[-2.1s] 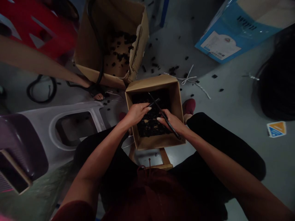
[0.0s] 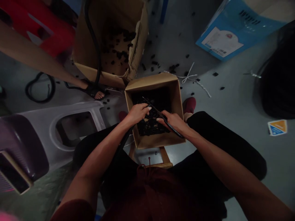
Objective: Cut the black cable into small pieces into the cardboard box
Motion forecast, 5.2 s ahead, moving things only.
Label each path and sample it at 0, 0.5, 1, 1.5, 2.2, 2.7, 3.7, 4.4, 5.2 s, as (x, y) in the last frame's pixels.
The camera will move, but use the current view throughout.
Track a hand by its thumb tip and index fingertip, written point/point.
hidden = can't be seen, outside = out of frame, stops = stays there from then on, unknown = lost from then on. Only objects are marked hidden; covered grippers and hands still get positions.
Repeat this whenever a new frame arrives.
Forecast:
large black scissors: (160, 114) (164, 109) (165, 106) (189, 89) (179, 91) (175, 97) (167, 110) (166, 110) (164, 118)
black corrugated cable: (131, 127) (132, 129) (141, 133) (145, 130) (157, 104) (150, 91) (154, 95) (153, 97) (152, 107)
left hand: (151, 108)/(149, 114) (153, 110)/(152, 115) (159, 118)/(157, 102) (159, 118)/(163, 108) (156, 109)/(159, 102) (151, 95)/(153, 91) (155, 98)/(158, 94) (154, 100)/(158, 97) (153, 109)/(155, 106)
right hand: (158, 120)/(161, 119) (160, 114)/(162, 114) (158, 113)/(160, 109) (175, 99)/(178, 92) (168, 101)/(171, 94) (167, 104)/(169, 97) (160, 119)/(162, 108) (163, 116)/(163, 113) (163, 124)/(163, 124)

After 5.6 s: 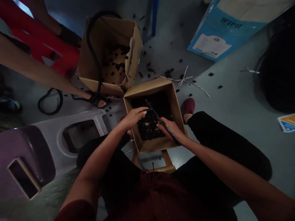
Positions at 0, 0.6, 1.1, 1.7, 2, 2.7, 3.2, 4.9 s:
large black scissors: (160, 120) (167, 107) (175, 96) (163, 113) (161, 116) (161, 116) (160, 117) (157, 128)
black corrugated cable: (147, 110) (138, 132) (144, 130) (142, 105) (146, 106) (146, 108) (145, 109) (141, 123)
left hand: (147, 113)/(150, 110) (156, 120)/(158, 113) (157, 119)/(160, 119) (142, 109)/(145, 107) (145, 111)/(148, 110) (144, 113)/(148, 111) (143, 113)/(147, 112) (141, 125)/(140, 127)
right hand: (159, 125)/(159, 126) (160, 114)/(162, 109) (166, 106)/(169, 100) (158, 121)/(160, 114) (156, 125)/(158, 118) (157, 122)/(158, 118) (158, 123)/(158, 120) (156, 131)/(158, 131)

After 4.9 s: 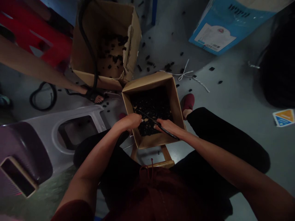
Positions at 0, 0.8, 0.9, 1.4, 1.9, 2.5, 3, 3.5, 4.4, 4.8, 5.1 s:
large black scissors: (157, 123) (169, 99) (167, 97) (179, 82) (176, 79) (166, 89) (156, 100) (157, 102) (156, 105) (158, 108) (158, 108)
black corrugated cable: (140, 118) (134, 124) (134, 124) (142, 123) (154, 98) (122, 110) (123, 115) (140, 90) (140, 93) (144, 98) (145, 100)
left hand: (141, 121)/(139, 123) (152, 110)/(152, 113) (154, 111)/(154, 112) (159, 112)/(162, 102) (152, 104)/(157, 98) (133, 81)/(134, 80) (138, 89)/(141, 83) (141, 94)/(146, 90) (141, 98)/(145, 92) (144, 102)/(149, 99) (145, 104)/(149, 103)
right hand: (156, 127)/(157, 126) (160, 107)/(162, 101) (159, 107)/(162, 100) (166, 94)/(170, 86) (163, 89)/(168, 80) (158, 98)/(161, 89) (150, 110)/(152, 101) (151, 108)/(153, 102) (155, 110)/(155, 108) (154, 114)/(156, 110) (156, 113)/(157, 111)

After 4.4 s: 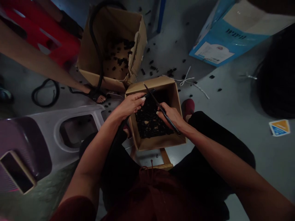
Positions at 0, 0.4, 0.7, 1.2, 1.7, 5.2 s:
large black scissors: (160, 107) (161, 111) (161, 111) (162, 114) (170, 101) hidden
black corrugated cable: (146, 95) (149, 101) (150, 102) (148, 107) (156, 108) (119, 208)
left hand: (146, 100)/(150, 95) (149, 104)/(153, 102) (149, 106)/(153, 106) (147, 109)/(150, 108) (155, 109)/(157, 105) outside
right hand: (159, 113)/(158, 111) (158, 116)/(159, 112) (159, 116)/(160, 114) (160, 118)/(162, 117) (163, 106)/(164, 105) unknown

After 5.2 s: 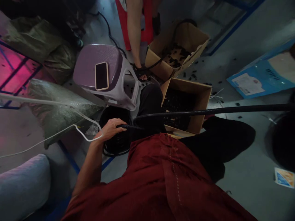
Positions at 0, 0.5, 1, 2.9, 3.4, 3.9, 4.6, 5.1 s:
large black scissors: hidden hidden (240, 111) hidden hidden (240, 112) (225, 107) (233, 104)
black corrugated cable: (166, 114) (140, 121) (157, 116) (157, 126) (162, 114) (168, 97) (186, 106) (184, 104)
left hand: (126, 129)/(127, 127) (138, 122)/(139, 120) (155, 116)/(155, 115) (87, 133)/(88, 132) unknown

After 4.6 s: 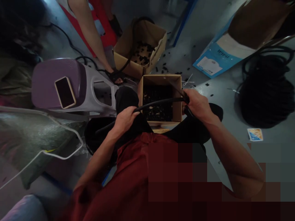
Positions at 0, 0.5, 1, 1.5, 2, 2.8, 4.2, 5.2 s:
large black scissors: (183, 96) (190, 91) (181, 78) (171, 76) (178, 71) (180, 61) (172, 75) (172, 75)
black corrugated cable: (152, 104) (151, 101) (175, 83) (153, 89) (168, 74) (170, 66) (166, 64) (167, 66)
left hand: (138, 113)/(138, 111) (134, 119)/(134, 113) (176, 84)/(175, 88) (171, 78)/(171, 79) (163, 73)/(166, 74) (168, 67)/(168, 68) (166, 64)/(167, 66) (166, 66)/(167, 69)
right hand: (183, 101)/(180, 94) (187, 97)/(186, 91) (181, 85)/(179, 78) (173, 79)/(171, 77) (177, 76)/(176, 74) (175, 64)/(176, 64) (167, 76)/(168, 76) (169, 76)/(168, 78)

